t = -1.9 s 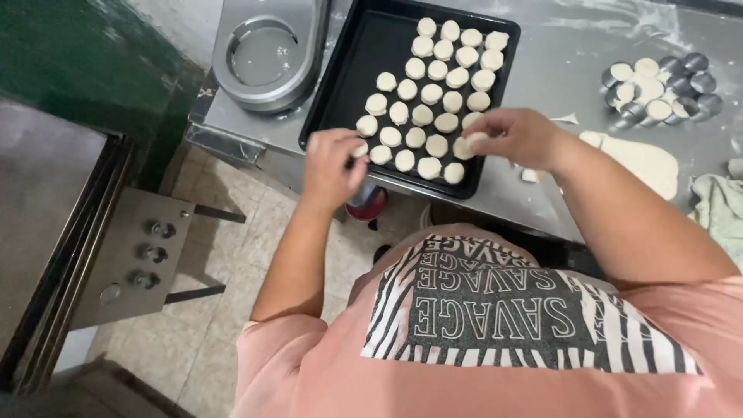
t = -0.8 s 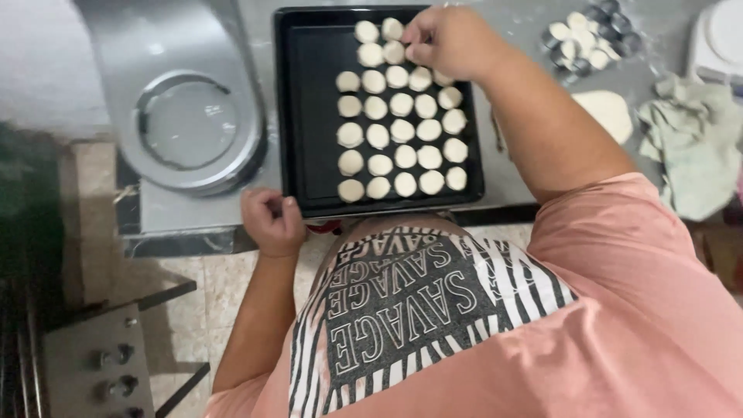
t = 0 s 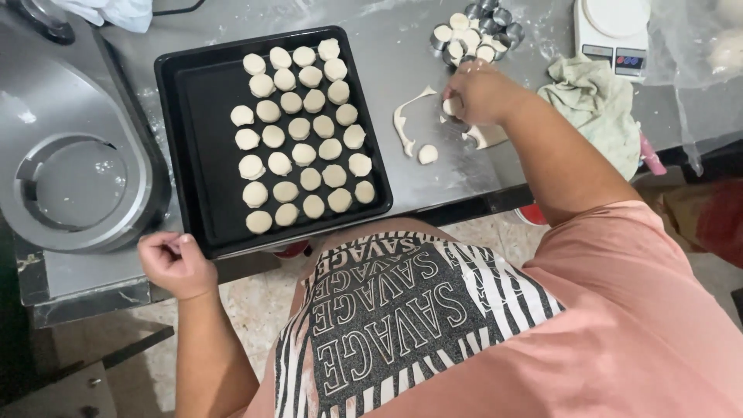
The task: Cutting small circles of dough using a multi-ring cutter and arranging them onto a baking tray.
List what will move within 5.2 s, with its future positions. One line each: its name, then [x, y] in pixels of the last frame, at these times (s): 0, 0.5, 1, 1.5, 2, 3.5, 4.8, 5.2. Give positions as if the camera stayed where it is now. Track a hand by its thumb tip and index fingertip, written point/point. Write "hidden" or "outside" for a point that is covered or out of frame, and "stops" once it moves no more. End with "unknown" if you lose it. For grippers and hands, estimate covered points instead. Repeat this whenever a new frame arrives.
metal multi-ring cutter: [477, 35] [477, 35] [477, 35] [477, 35] [477, 35] [477, 35] [483, 33] [489, 48]
small dough circle: [450, 107] [433, 89] [243, 97] stops
small dough circle: [427, 154] [427, 154] [427, 154] [427, 154] [427, 154] [241, 77] [232, 78] [232, 78]
left hand: [181, 241]/[176, 243] [186, 241]/[179, 245] [193, 243]/[191, 248] [188, 241]/[188, 247] [185, 242]/[179, 246] [196, 242]/[194, 248] [182, 242]/[169, 243] [190, 231]/[192, 234]
right hand: [457, 99]/[449, 103] [434, 100]/[427, 82] [244, 101]/[234, 89] [242, 85]/[228, 71] [439, 144]/[432, 140] [245, 70]/[246, 71] [528, 11]/[528, 15] [530, 29]/[531, 35]

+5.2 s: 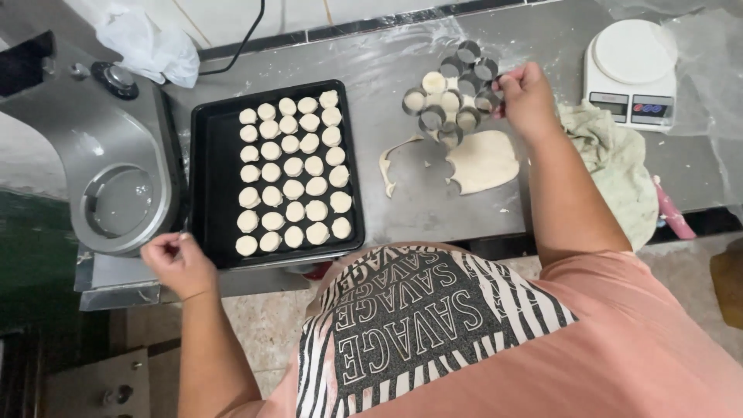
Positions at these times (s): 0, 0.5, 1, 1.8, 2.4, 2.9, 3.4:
metal multi-ring cutter: [454, 94] [429, 161] [429, 169] [426, 174] [427, 175] [424, 178] [443, 140]
left hand: [181, 239]/[179, 242] [395, 215]/[389, 176] [408, 225]/[403, 181] [418, 227]/[393, 192] [416, 216]/[406, 191] [425, 232]/[406, 200] [364, 182]/[368, 174]
right hand: [507, 75]/[508, 81] [460, 126]/[461, 131] [452, 138]/[454, 140] [450, 142]/[454, 141] [450, 144]/[452, 142] [448, 144]/[451, 143] [481, 110]/[484, 109]

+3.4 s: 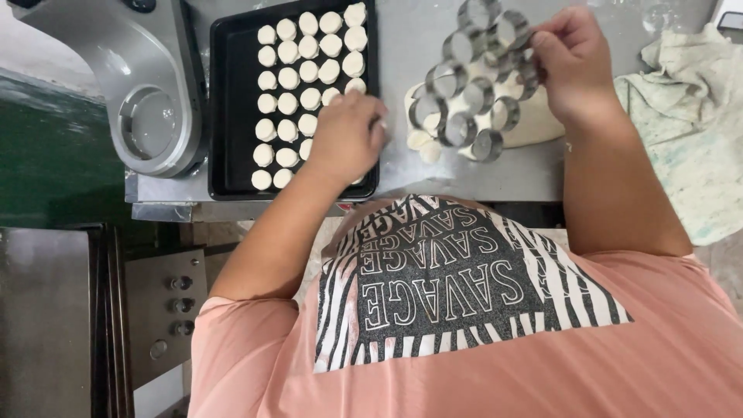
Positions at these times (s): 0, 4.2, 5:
metal multi-ring cutter: [476, 79] [535, 35] hidden
left hand: [376, 126]/[382, 117] [237, 156]/[245, 153] [434, 138]/[429, 122]
right hand: [539, 37]/[543, 36] [571, 56]/[580, 16] unknown

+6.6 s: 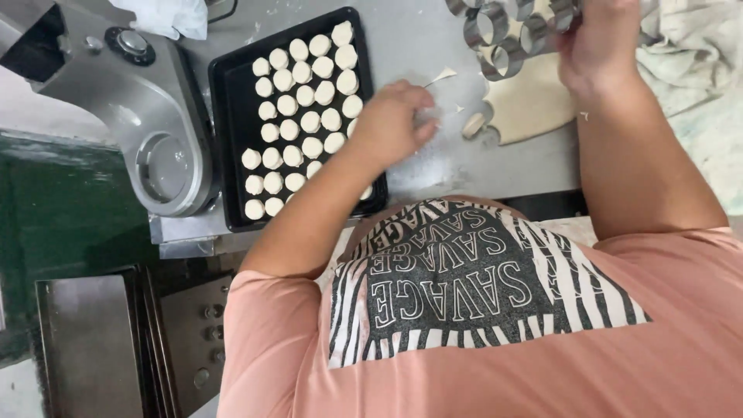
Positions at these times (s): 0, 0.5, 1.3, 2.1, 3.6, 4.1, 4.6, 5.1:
metal multi-ring cutter: [511, 20] [528, 21] [540, 14] [564, 8] outside outside outside [551, 6]
small dough circle: [474, 125] [404, 104] [255, 135] [244, 133] stops
small dough circle: [489, 50] [489, 50] [489, 50] [488, 55] [245, 108] stops
small dough circle: hidden hidden hidden hidden hidden [540, 29] [512, 17] [213, 80]
left hand: [429, 128]/[428, 107] [406, 112]/[402, 105] [254, 132]/[251, 130] [487, 42]/[479, 36] [239, 100]/[237, 90] [501, 19]/[496, 8] [524, 49]/[520, 36] [211, 73]/[202, 68]

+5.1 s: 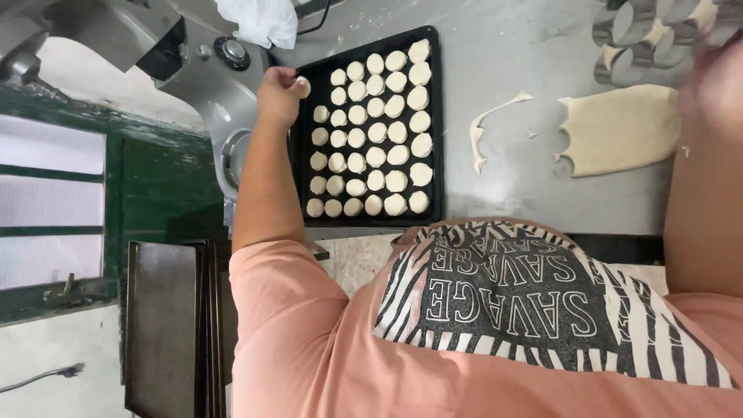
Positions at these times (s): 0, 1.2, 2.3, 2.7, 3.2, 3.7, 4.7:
metal multi-ring cutter: [652, 33] [630, 36] [550, 135] [553, 132] stops
small dough circle: [301, 87] [318, 94] stops
left hand: [300, 81]/[293, 76] [376, 96]/[381, 90] [517, 196]/[493, 135] [510, 187]/[489, 132] stops
right hand: [709, 20]/[714, 8] [739, 3]/outside [597, 183]/[634, 143] [590, 175]/[628, 141] [592, 173]/[627, 140] [589, 174]/[625, 141] [595, 171]/[629, 142]

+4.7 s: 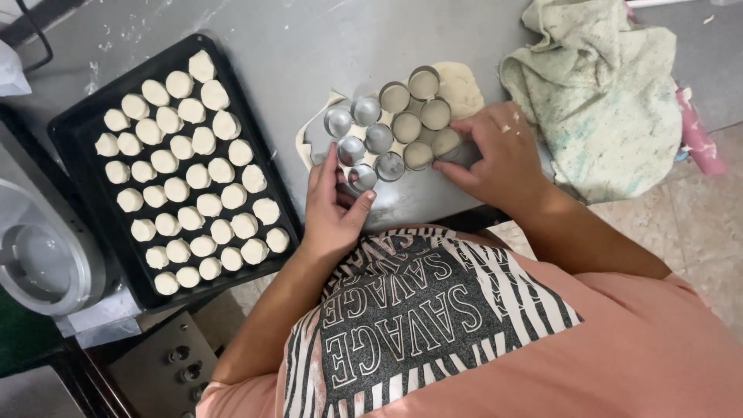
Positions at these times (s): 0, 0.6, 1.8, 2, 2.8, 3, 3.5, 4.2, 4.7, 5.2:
metal multi-ring cutter: [389, 125] [391, 131] [385, 136] [385, 133] [389, 122] [393, 133] [369, 142] [376, 126] [373, 123] [391, 134]
left hand: [369, 193]/[328, 144] [397, 190]/[360, 137] [405, 177]/[368, 90] [408, 177]/[374, 89] [412, 173]/[375, 82] [416, 179]/[378, 90] [380, 199]/[340, 99] [404, 170]/[353, 90] [399, 174]/[354, 92] [397, 188]/[360, 91]
right hand: [438, 161]/[456, 128] [437, 166]/[460, 125] [349, 114]/[374, 52] [352, 115]/[379, 56] [355, 124]/[379, 63] [365, 116]/[387, 65] [360, 148]/[362, 74] [358, 145]/[359, 70] [351, 146]/[361, 66] [460, 106]/[458, 90]

